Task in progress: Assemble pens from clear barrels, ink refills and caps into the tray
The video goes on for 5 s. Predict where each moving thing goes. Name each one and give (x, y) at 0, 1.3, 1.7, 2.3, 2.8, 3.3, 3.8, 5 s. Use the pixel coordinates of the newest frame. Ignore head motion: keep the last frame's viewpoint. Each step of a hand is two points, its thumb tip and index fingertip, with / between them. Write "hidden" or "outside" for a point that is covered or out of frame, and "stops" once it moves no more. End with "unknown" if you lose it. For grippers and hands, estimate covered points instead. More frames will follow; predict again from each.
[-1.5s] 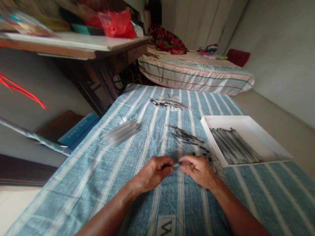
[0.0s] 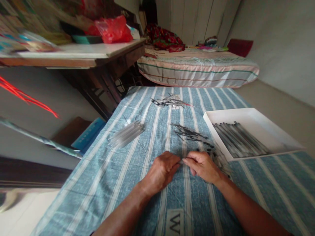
clear pen barrel with black end: (181, 161) (157, 150) (162, 152) (170, 151) (178, 161) (203, 148) (189, 159) (166, 153)
left hand: (179, 164)/(181, 167) (169, 151)/(165, 157) (171, 154)/(168, 160) (174, 155)/(177, 157) (180, 167)/(181, 170) (174, 159)/(176, 159) (179, 163)/(182, 161) (175, 156)/(172, 155)

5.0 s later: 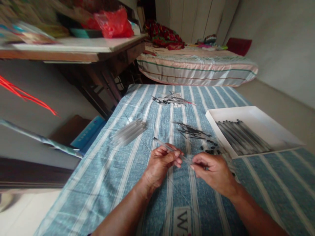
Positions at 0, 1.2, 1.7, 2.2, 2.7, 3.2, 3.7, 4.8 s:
clear pen barrel with black end: (171, 150) (250, 134) hidden hidden hidden hidden hidden hidden
clear pen barrel: hidden hidden hidden hidden hidden (131, 132) (160, 146) (165, 150)
left hand: (181, 153)/(178, 152) (178, 149)/(177, 152) (154, 139)/(153, 139) (144, 141)/(142, 137) (139, 140)/(139, 139) (140, 143)/(143, 142) (164, 148)/(169, 143) (168, 154)/(172, 150)
right hand: (193, 166)/(194, 168) (253, 139)/(249, 137) (216, 159)/(213, 161) (190, 145)/(192, 147) (194, 149)/(194, 153) (197, 151)/(196, 156) (199, 148)/(197, 152) (200, 150)/(199, 156)

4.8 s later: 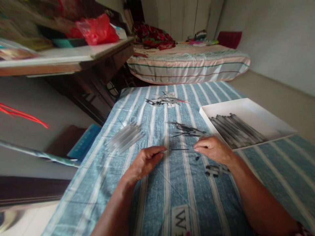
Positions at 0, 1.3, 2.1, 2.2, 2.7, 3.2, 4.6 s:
clear pen barrel: (160, 152) (171, 149) (174, 153) (174, 154) (177, 159) (181, 161) (180, 163)
small black end plug: hidden hidden hidden hidden (197, 150) (191, 153) (186, 160)
left hand: (162, 156)/(167, 151) (174, 153)/(175, 146) (175, 156)/(178, 151) (176, 157)/(179, 152) (179, 162)/(184, 158) (181, 164)/(186, 159) (182, 165)/(186, 161)
right hand: (195, 149)/(194, 154) (191, 161)/(194, 156) (209, 165)/(207, 165) (207, 162)/(206, 163) (198, 151)/(197, 153) (193, 153)/(192, 154) (187, 162)/(188, 162)

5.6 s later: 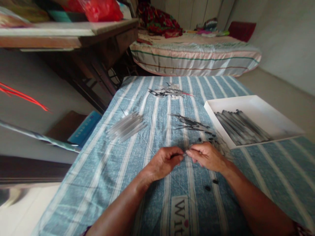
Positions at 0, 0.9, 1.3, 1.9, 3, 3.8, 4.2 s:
clear pen barrel: (182, 155) (183, 156) (181, 155) (185, 153) (172, 146) (173, 147) (175, 146)
clear and black pen cap: hidden hidden hidden hidden (202, 170) (189, 162) (188, 160)
left hand: (183, 158)/(185, 161) (184, 159)/(186, 163) (185, 160)/(188, 158) (182, 157)/(183, 161) (175, 143)/(172, 142) (176, 144)/(173, 145) (178, 143)/(176, 145)
right hand: (188, 154)/(191, 160) (188, 154)/(193, 161) (188, 151)/(197, 162) (189, 148)/(198, 158) (196, 171)/(198, 177) (187, 164)/(188, 171) (189, 161)/(191, 169)

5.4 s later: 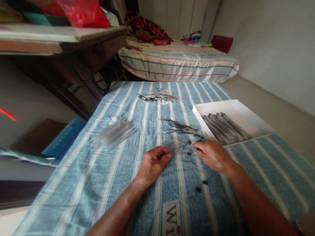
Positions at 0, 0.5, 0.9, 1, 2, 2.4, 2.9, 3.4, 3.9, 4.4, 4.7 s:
clear pen barrel: hidden hidden hidden hidden hidden (152, 137) (156, 144) (163, 149) (169, 152) (168, 146) (168, 146)
black ink refill: hidden hidden hidden hidden hidden (174, 132) (171, 134) (170, 145) hidden hidden hidden
left hand: (172, 156)/(171, 157) (174, 160)/(176, 158) (168, 156)/(169, 155) (154, 151)/(155, 151) (131, 144)/(133, 144) (154, 141)/(154, 140) (159, 148)/(162, 148) (164, 152)/(167, 154) (170, 157)/(172, 161) (170, 151)/(170, 149) (171, 151)/(172, 143)
right hand: (194, 153)/(192, 153) (190, 154)/(190, 156) (191, 154)/(190, 155) (190, 152)/(189, 154) (181, 158)/(181, 156) (185, 135)/(185, 139) (181, 138)/(182, 142) (181, 142)/(179, 145) (181, 145)/(182, 149) (193, 148)/(190, 147) (195, 154)/(194, 157)

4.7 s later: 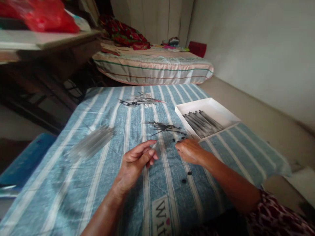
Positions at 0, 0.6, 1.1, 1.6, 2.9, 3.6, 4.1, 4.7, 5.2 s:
clear pen barrel: (152, 147) (161, 150) (162, 153) (162, 155) (162, 159) (163, 160) (163, 160) (162, 160) (164, 157)
left hand: (155, 151)/(156, 144) (163, 154)/(163, 148) (163, 158)/(165, 152) (163, 159)/(167, 154) (163, 163)/(166, 166) (164, 164)/(167, 167) (166, 164)/(168, 168) (166, 163)/(168, 163) (160, 161)/(162, 163)
right hand: (180, 151)/(180, 154) (165, 153)/(166, 149) (164, 152)/(166, 151) (166, 153)/(167, 153) (165, 160)/(167, 162) (166, 157)/(171, 165) (166, 159)/(172, 165) (166, 154)/(175, 164) (166, 153)/(174, 162)

